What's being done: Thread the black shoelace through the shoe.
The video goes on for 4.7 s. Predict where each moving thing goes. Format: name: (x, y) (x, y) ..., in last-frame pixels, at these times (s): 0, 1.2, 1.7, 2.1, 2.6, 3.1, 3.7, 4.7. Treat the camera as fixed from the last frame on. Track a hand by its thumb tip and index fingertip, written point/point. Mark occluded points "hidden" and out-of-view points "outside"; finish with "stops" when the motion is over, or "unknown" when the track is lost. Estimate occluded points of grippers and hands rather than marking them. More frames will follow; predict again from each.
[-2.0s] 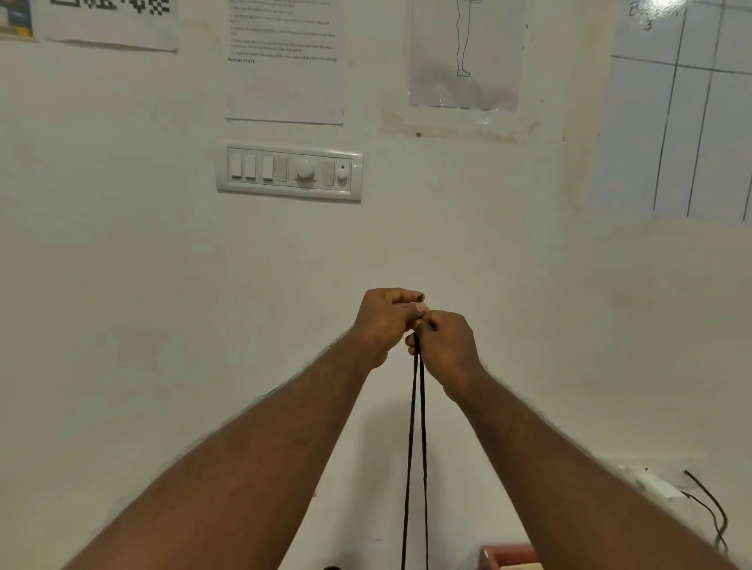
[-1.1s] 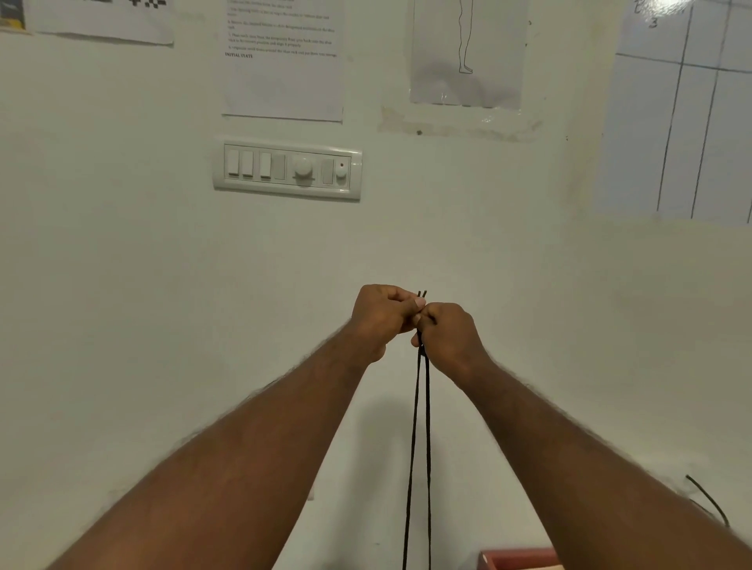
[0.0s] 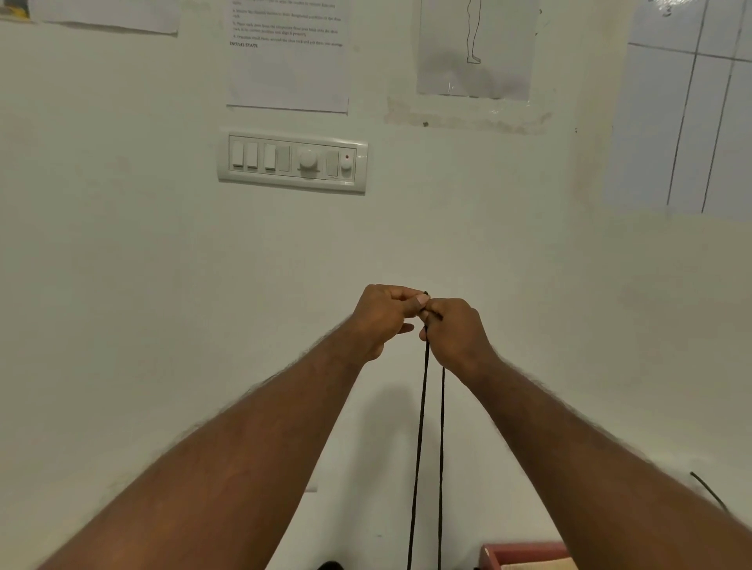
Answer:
black shoelace: (424, 405) (413, 438) (417, 423) (422, 507) outside outside outside outside
left hand: (423, 297)/(426, 300) (423, 280)/(427, 286) (425, 280)/(428, 284) (401, 392)/(404, 402) outside outside outside outside
right hand: (428, 313)/(417, 323) (428, 343)/(422, 351) (429, 336)/(423, 341) (453, 427)/(443, 433) outside outside outside outside

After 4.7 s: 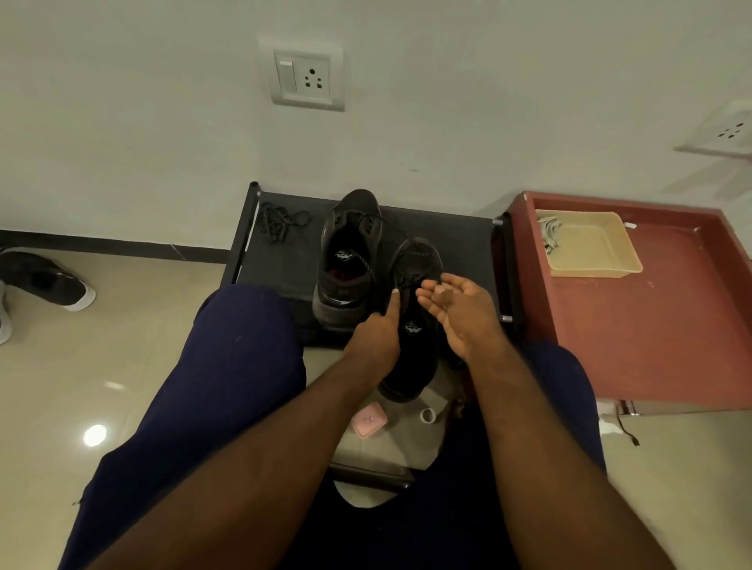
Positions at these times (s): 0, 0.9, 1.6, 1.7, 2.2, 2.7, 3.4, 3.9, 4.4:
black shoelace: (423, 284) (409, 273) (406, 264) (406, 265) (396, 278) (395, 283) (391, 281) (393, 258) (402, 255)
left hand: (389, 335)/(395, 287) (388, 331)/(397, 291) (388, 333)/(395, 295) (388, 333)/(393, 296) (386, 338)/(386, 308) (386, 336)/(388, 304) (389, 335)/(391, 310) (390, 325)/(392, 337) (396, 326)/(396, 331)
right hand: (437, 291)/(441, 277) (406, 288)/(409, 287) (405, 281)/(408, 270) (406, 283)/(409, 267) (401, 291)/(404, 293) (401, 294)/(404, 295) (389, 294)/(399, 295) (396, 286)/(394, 285) (396, 284)/(395, 282)

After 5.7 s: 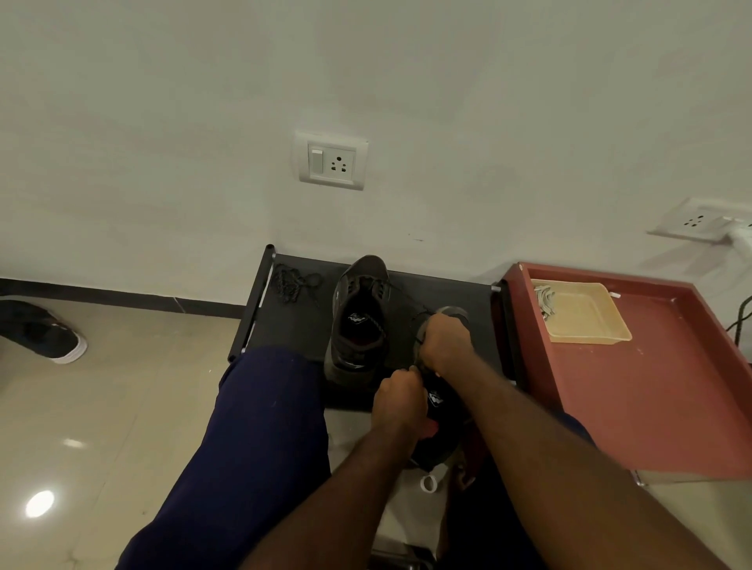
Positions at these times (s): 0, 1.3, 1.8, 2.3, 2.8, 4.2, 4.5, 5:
black shoelace: (421, 329) (447, 362) (446, 375) (455, 373) (454, 365) (452, 361) (474, 371) (444, 367)
black sneaker: (437, 391) (436, 399) (433, 404) (433, 403) (431, 404) (425, 391) stops
left hand: (422, 399)/(418, 385) (420, 391)/(414, 351) (418, 394)/(413, 351) (417, 394)/(412, 350) (418, 390)/(412, 349) (415, 377)/(416, 339) (403, 382)/(400, 342) (393, 388)/(395, 358)
right hand: (429, 343)/(430, 346) (453, 388)/(462, 392) (450, 391)/(461, 410) (464, 384)/(468, 393) (444, 373)/(445, 398) (467, 366)/(468, 393) (472, 391)/(465, 355) (456, 381)/(459, 404)

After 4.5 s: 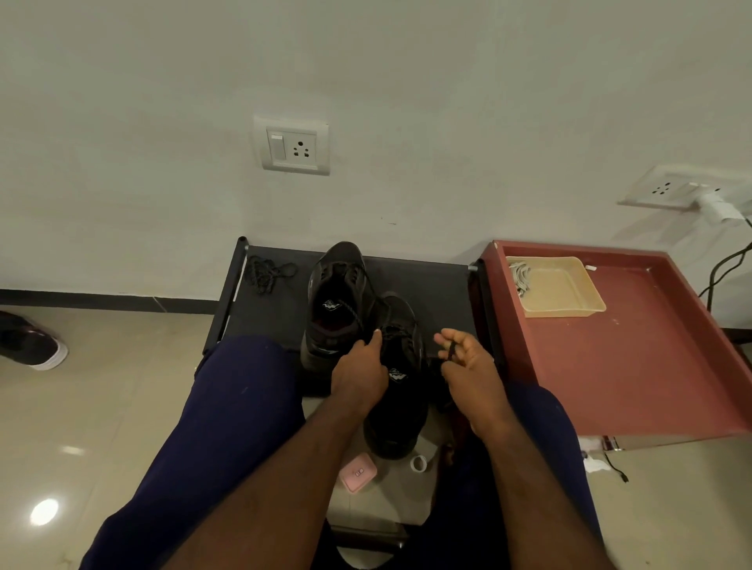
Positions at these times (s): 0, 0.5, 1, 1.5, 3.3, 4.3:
black shoelace: (444, 349) (417, 348) (469, 235) (407, 341) (328, 317) (402, 335)
left hand: (378, 364)/(374, 325) (368, 371)/(368, 342) (368, 389)/(383, 355) (368, 386)/(385, 344) (384, 379)/(385, 375) (381, 377)/(393, 363)
right hand: (443, 369)/(436, 334) (429, 360)/(432, 382) (524, 235)/(515, 215) (421, 366)/(410, 362) (345, 311)/(335, 309) (422, 329)/(420, 331)

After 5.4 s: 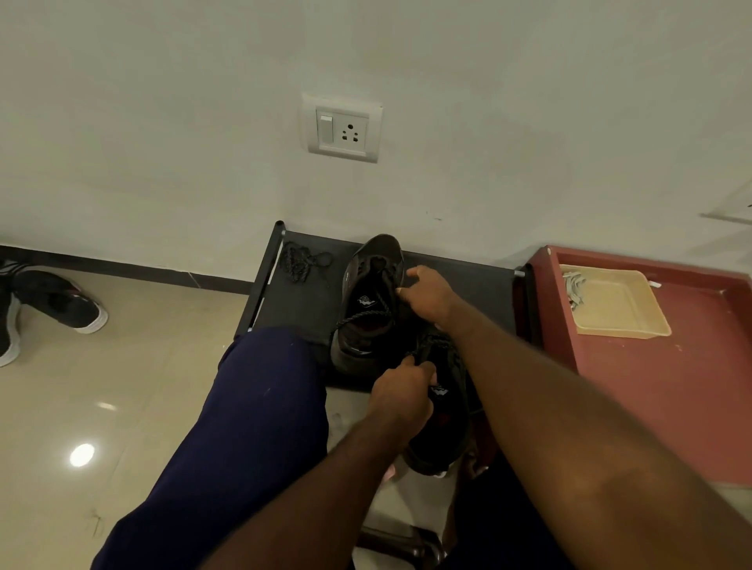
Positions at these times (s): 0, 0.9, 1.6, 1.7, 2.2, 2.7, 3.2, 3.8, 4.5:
black shoelace: (394, 294) (446, 345) (434, 332) (419, 337) (486, 271) (462, 343) (462, 343) (462, 343) (475, 346)
black sneaker: (439, 394) (435, 386) (437, 386) (436, 386) (434, 377) (440, 376) (441, 373) (439, 365) (436, 369)
left hand: (417, 388)/(431, 377) (413, 389)/(427, 376) (416, 386)/(430, 375) (419, 386)/(432, 377) (409, 360)/(424, 337) (414, 374)/(434, 349) (436, 368)/(430, 365) (456, 379)/(448, 364) (432, 369)/(444, 364)
right hand: (400, 291)/(405, 286) (455, 326)/(456, 333) (440, 315)/(448, 327) (420, 332)/(430, 338) (557, 223)/(554, 207) (467, 358)/(477, 383) (451, 353)/(456, 371) (451, 363)/(454, 380) (486, 370)/(480, 352)

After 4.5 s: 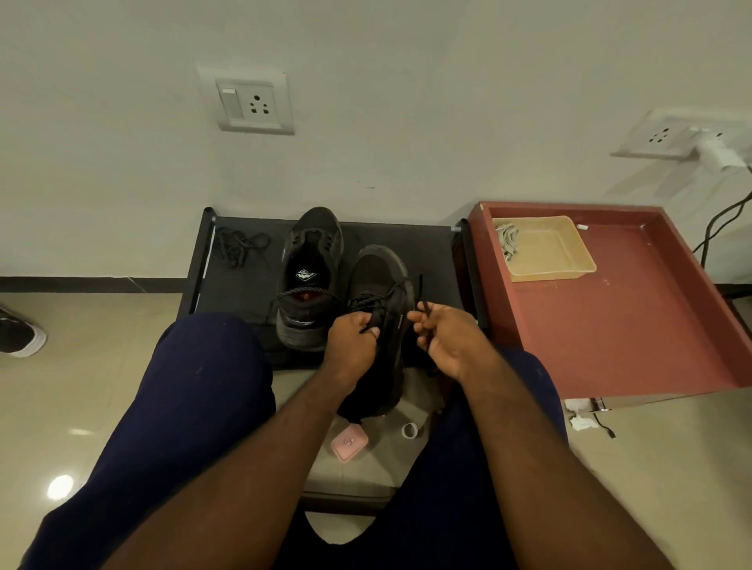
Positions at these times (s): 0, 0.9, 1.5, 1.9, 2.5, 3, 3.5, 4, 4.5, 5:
black shoelace: (405, 303) (395, 299) (386, 311) (382, 314) (382, 319) (378, 319) (381, 315) (383, 316) (382, 321) (393, 316)
left hand: (375, 333)/(386, 327) (375, 315)/(375, 325) (380, 325)/(378, 334) (382, 327)/(384, 334) (382, 330)/(381, 339) (380, 328)/(381, 339) (383, 334)/(388, 340) (380, 339)/(380, 350) (385, 342)/(392, 345) (388, 334)/(393, 332)
right hand: (425, 326)/(417, 310) (397, 309)/(397, 311) (393, 318)/(395, 317) (395, 317)/(398, 316) (392, 325)/(395, 323) (391, 328)/(394, 327) (395, 325)/(395, 325) (395, 325)/(396, 325) (386, 335)/(391, 338) (395, 338)/(400, 346)

